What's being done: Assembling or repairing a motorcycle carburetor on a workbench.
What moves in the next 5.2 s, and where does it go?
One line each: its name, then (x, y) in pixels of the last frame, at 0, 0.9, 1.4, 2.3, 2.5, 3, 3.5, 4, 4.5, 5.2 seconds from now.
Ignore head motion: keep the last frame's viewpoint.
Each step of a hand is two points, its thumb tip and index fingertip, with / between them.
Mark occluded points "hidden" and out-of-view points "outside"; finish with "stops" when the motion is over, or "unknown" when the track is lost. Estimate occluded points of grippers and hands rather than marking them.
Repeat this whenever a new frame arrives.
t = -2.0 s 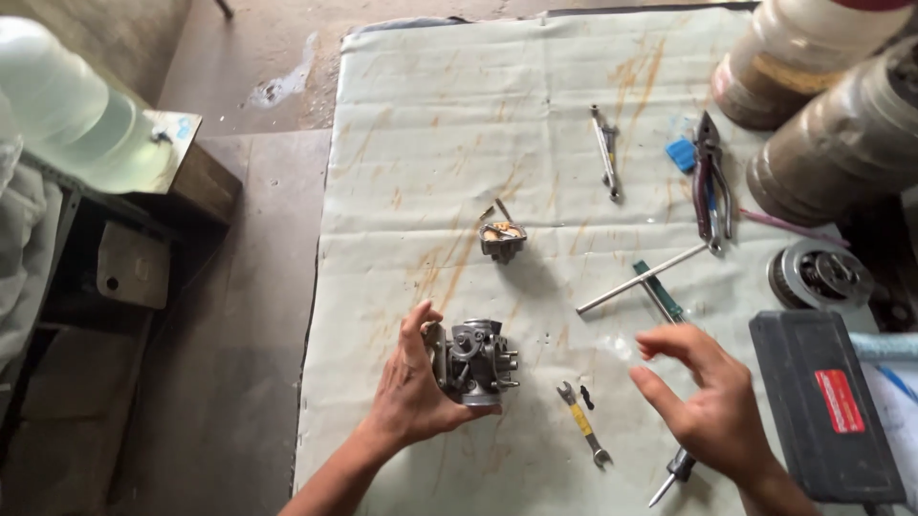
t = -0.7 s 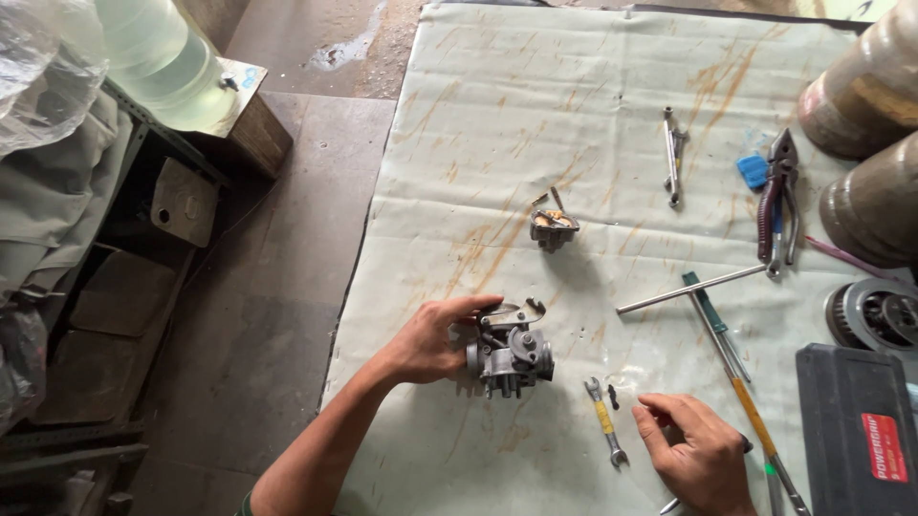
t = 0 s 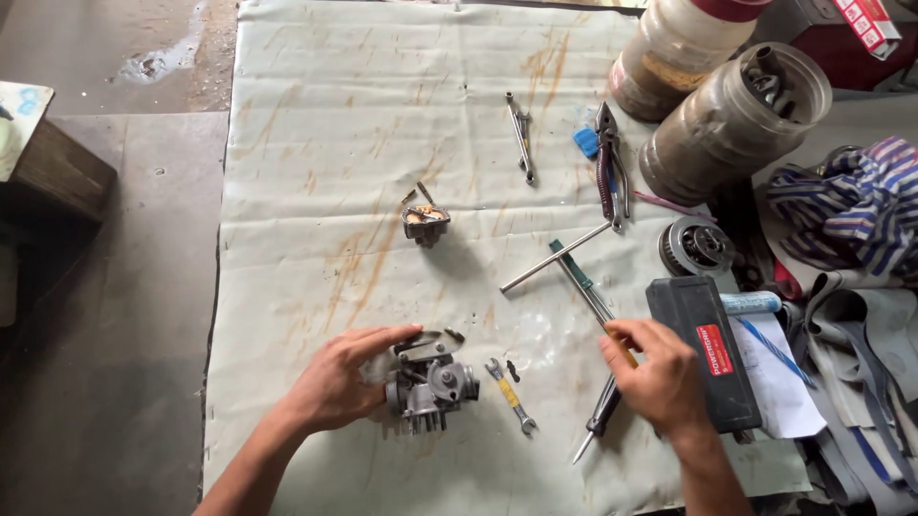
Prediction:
T-handle socket wrench with yellow sleeve: (602, 318) (574, 245) (530, 216) (453, 314) (292, 238) (277, 208) (275, 217) (282, 217) (269, 215) (327, 171)
screwdriver bit with green band: (643, 408) (643, 408) (643, 408) (643, 408) (643, 408) (655, 387) (331, 378) (293, 388) (382, 337) (373, 369)
left hand: (388, 383)/(420, 326) (393, 379)/(429, 325) (386, 380)/(430, 323) (433, 275)/(450, 290) (251, 169)/(289, 190) (223, 140)/(255, 159) (195, 145)/(256, 172) (209, 149)/(262, 181) (224, 147)/(265, 183) (413, 215)/(418, 144)
right hand: (604, 339)/(611, 324) (615, 214)/(592, 216) (574, 197)/(556, 192) (530, 360)/(524, 329) (639, 352)/(642, 332) (668, 386)/(676, 375) (460, 335)/(463, 317) (459, 320)/(466, 306) (465, 309)/(470, 291) (430, 337)/(425, 322)

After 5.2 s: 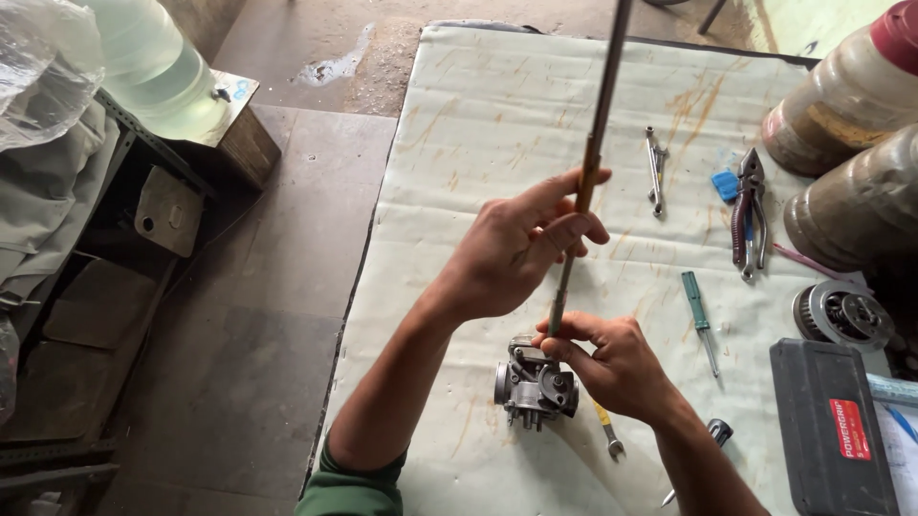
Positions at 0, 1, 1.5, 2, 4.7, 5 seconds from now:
grey metal carburetor body: (535, 388) (535, 388) (535, 388) hidden (532, 361) (549, 355)
T-handle socket wrench with yellow sleeve: (591, 161) (597, 170) (600, 145) (568, 176) (634, 158) (629, 129)
screwdriver bit with green band: (554, 338) (560, 334) (550, 314) hidden (602, 310) (588, 292)
flat metal carburetor bracket: (531, 351) (531, 351) (531, 351) hidden hidden (571, 314)
left hand: (585, 221)/(603, 161) (584, 228)/(619, 194) (578, 213)/(613, 180) (544, 269)/(562, 231) (520, 396)/(493, 343) (542, 374)/(509, 310)

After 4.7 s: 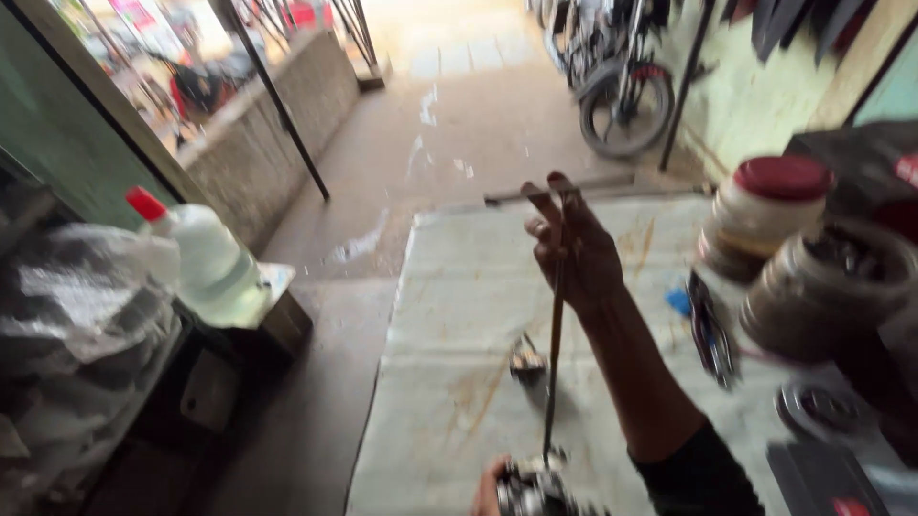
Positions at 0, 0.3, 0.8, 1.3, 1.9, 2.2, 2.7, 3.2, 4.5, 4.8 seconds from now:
T-handle socket wrench with yellow sleeve: (556, 301) (551, 279) (531, 273) (530, 270) (533, 266) (539, 267) (572, 256) (553, 270) stops
screwdriver bit with green band: (548, 433) (540, 417) (539, 416) (537, 412) (537, 410) (537, 410) (539, 402) (514, 417) stops
left hand: outside/(500, 475) (539, 505)/(502, 440) (541, 501)/(507, 439) (540, 500)/(506, 438) (538, 501)/(503, 438) (538, 501)/(503, 437) (540, 505)/(506, 438) stops
right hand: (575, 201)/(562, 183) (559, 213)/(560, 207) (552, 212)/(521, 219) (545, 223)/(520, 240) (546, 233)/(522, 252) (554, 237)/(530, 249) (570, 222)/(549, 236) (558, 241)/(541, 255) stops

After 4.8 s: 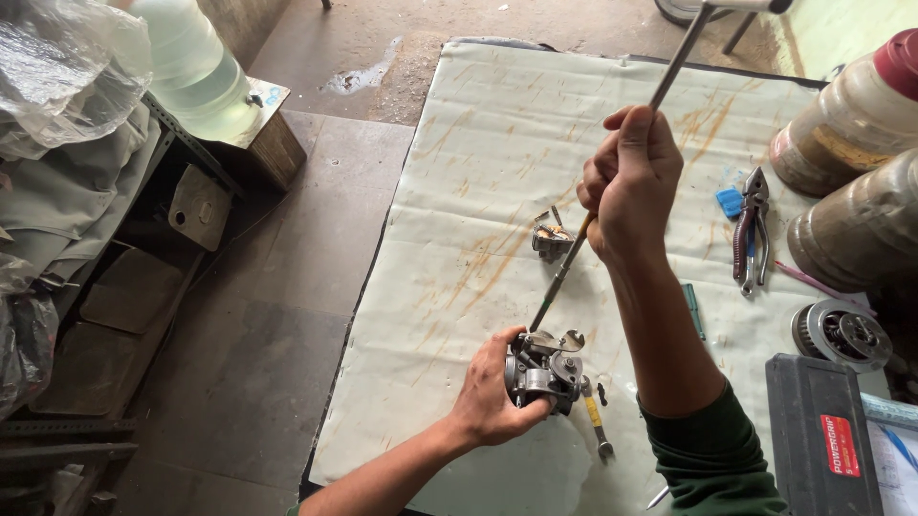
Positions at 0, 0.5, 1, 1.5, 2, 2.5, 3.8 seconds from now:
T-handle socket wrench with yellow sleeve: (627, 151) (637, 153) (641, 155) (593, 141) (589, 143) (558, 155) (546, 196)
screwdriver bit with green band: (541, 312) (537, 318) (539, 316) (533, 315) (532, 312) (522, 315) (517, 331)
left hand: (543, 399)/(519, 327) (544, 398)/(519, 326) (544, 398)/(519, 324) (546, 394)/(517, 319) (545, 395)/(515, 309) (529, 336)/(536, 335) (540, 407)/(536, 336)
right hand: (648, 109)/(614, 129) (661, 109)/(626, 128) (668, 112)/(632, 131) (591, 109)/(565, 134) (570, 131)/(570, 114) (575, 112)/(607, 96) (566, 72)/(556, 54)

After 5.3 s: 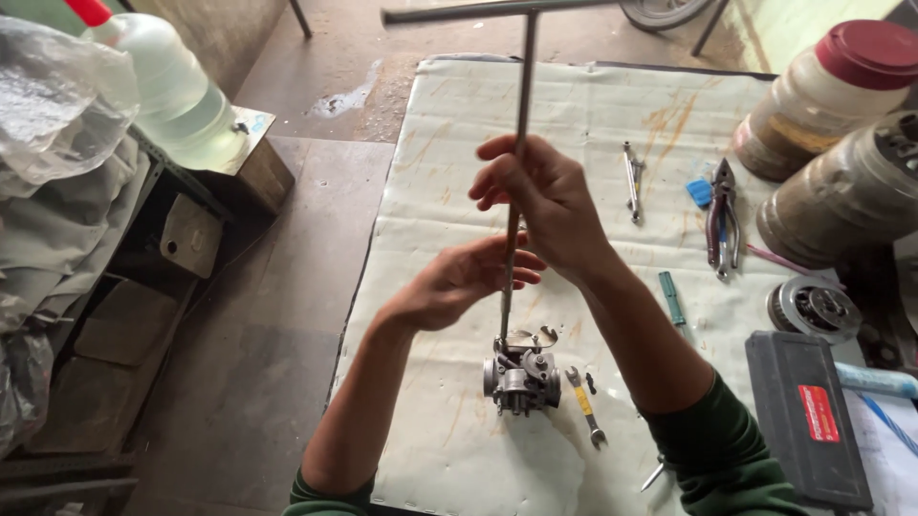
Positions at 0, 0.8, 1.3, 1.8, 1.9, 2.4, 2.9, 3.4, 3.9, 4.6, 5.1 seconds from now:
T-handle socket wrench with yellow sleeve: (519, 158) (537, 159) (513, 156) (506, 155) (503, 155) (502, 164) (531, 156) (549, 155) (556, 153) (576, 156) (574, 158)
screwdriver bit with green band: (505, 321) (503, 321) (502, 321) (501, 321) (502, 321) (498, 322) (517, 309) (543, 313) stops
left hand: (508, 281)/(532, 242) (543, 301)/(519, 251) (544, 302)/(535, 259) (529, 287)/(532, 259) (521, 287)/(527, 255) (529, 280)/(510, 215) (539, 306)/(526, 292) (563, 301)/(562, 274) (562, 297)/(566, 264) (557, 287)/(572, 257) (555, 285)/(575, 256)
right hand: (502, 160)/(483, 152) (478, 177)/(478, 148) (469, 181)/(468, 141) (465, 185)/(460, 145) (461, 187)/(455, 150) (486, 238)/(478, 186) (508, 199)/(497, 166) (528, 190)/(525, 162) (532, 190)/(533, 164) (548, 177)/(557, 150) (548, 176)/(560, 150)

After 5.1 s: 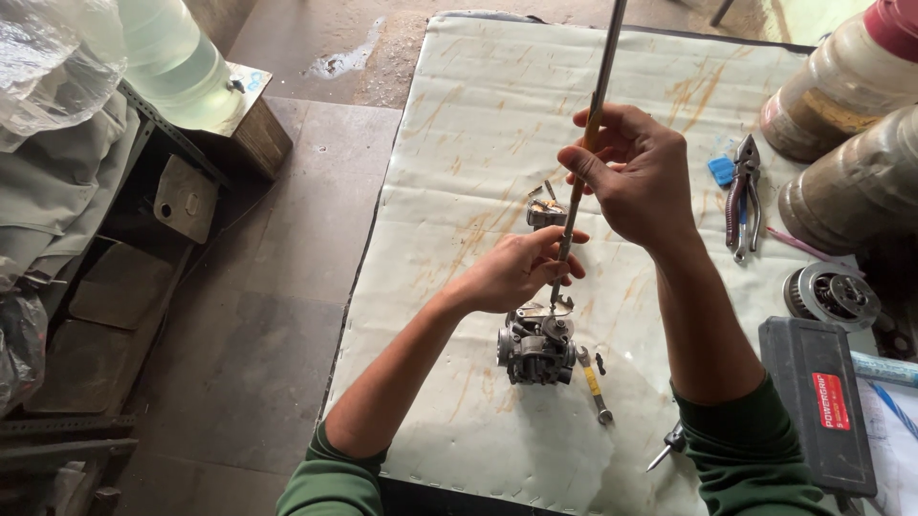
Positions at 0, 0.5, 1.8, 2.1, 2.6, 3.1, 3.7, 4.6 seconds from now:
T-handle socket wrench with yellow sleeve: (591, 132) (590, 130) (593, 132) (591, 132) (587, 133) (621, 125) (656, 119) (744, 274)
screwdriver bit with green band: (554, 295) (556, 294) (555, 296) (555, 296) (555, 293) (567, 284) (571, 284) (700, 458)
left hand: (565, 266)/(586, 237) (563, 268)/(589, 240) (565, 267)/(587, 238) (562, 267)/(587, 238) (563, 270)/(582, 249) (589, 304)/(564, 246) (580, 292)/(578, 264) (525, 268)/(535, 256)
right hand: (564, 151)/(578, 122) (563, 154)/(578, 128) (566, 150)/(580, 124) (565, 150)/(578, 124) (562, 155)/(575, 129) (569, 143)/(578, 130) (607, 123)/(617, 100) (733, 245)/(721, 246)

